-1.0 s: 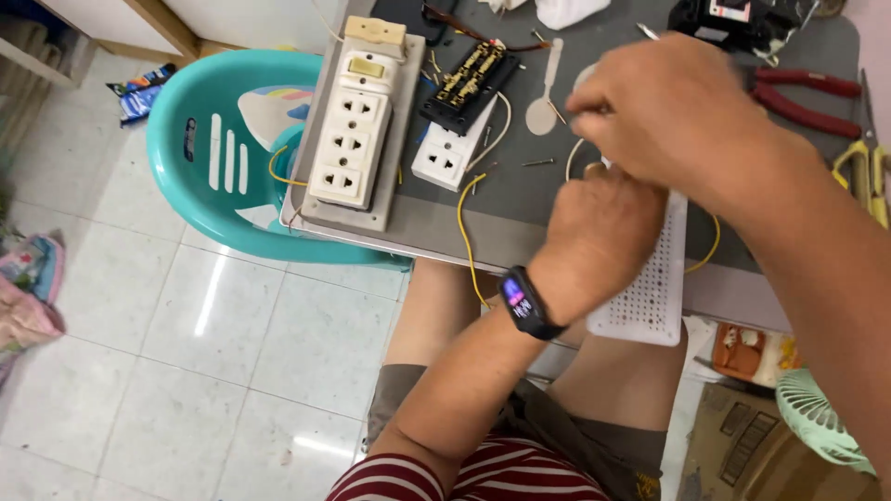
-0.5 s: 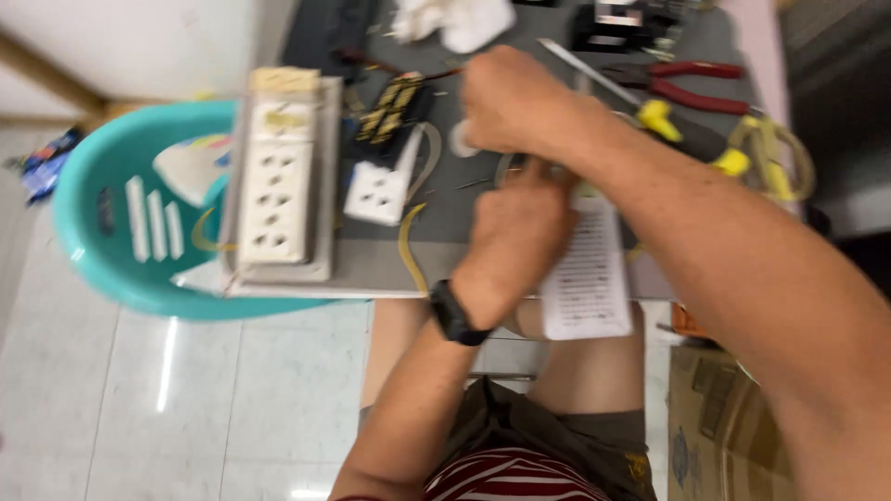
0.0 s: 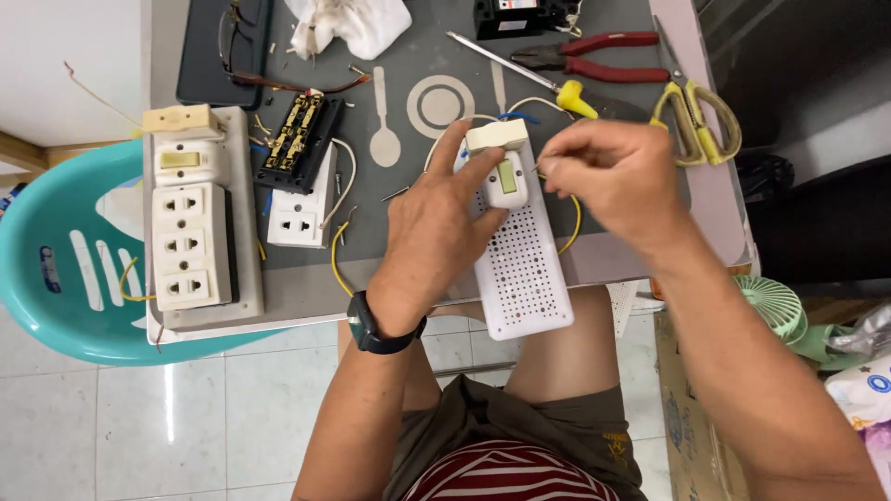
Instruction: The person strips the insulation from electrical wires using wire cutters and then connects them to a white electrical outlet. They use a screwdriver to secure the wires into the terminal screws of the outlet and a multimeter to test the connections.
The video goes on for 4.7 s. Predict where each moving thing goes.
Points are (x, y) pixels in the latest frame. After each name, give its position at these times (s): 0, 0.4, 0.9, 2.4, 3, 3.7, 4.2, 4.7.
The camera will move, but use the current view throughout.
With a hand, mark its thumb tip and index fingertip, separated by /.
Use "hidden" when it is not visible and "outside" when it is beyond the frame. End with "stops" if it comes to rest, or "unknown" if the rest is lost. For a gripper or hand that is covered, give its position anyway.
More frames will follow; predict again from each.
blue-handled screwdriver: hidden (681, 218) (681, 218) (642, 165) (617, 158) (565, 137) (574, 135) (568, 128)
small metal screw: (533, 170) (521, 172) (520, 174) (524, 172) (524, 172) (524, 174) (519, 172) (515, 172)
right hand: (546, 163)/(540, 162) (541, 169)/(527, 172) (541, 172)/(519, 170) (657, 138)/(651, 144) (622, 137)/(618, 140) (527, 139)/(574, 128) (532, 133)/(612, 121) (559, 146)/(611, 109)

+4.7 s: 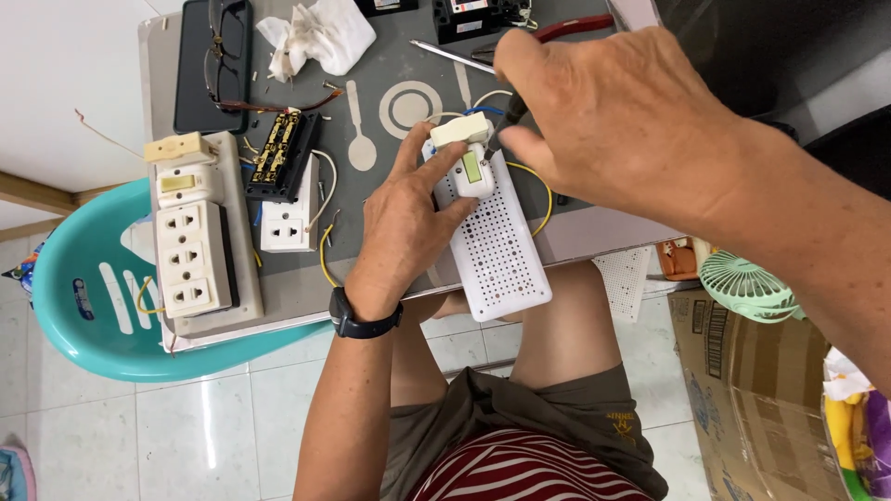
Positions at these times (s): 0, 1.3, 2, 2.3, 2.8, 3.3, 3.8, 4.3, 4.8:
blue-handled screwdriver: (514, 111) (504, 128) (522, 119) (608, 98) (524, 180) stops
small metal screw: (372, 198) (372, 198) (372, 198) (372, 198) (372, 198) (372, 198) (437, 162) (465, 167) (468, 169)
left hand: (468, 205)/(461, 145) (471, 205)/(459, 146) (471, 204)/(461, 146) (474, 202)/(465, 144) (467, 206)/(467, 139) (345, 211)/(354, 207) (423, 171)/(445, 155) (457, 162)/(467, 160) (438, 159)/(427, 182)
right hand: (511, 129)/(549, 88) (505, 140)/(541, 112) (500, 120)/(560, 105) (578, 93)/(564, 76) (483, 189)/(479, 141) (483, 192)/(485, 145) stops

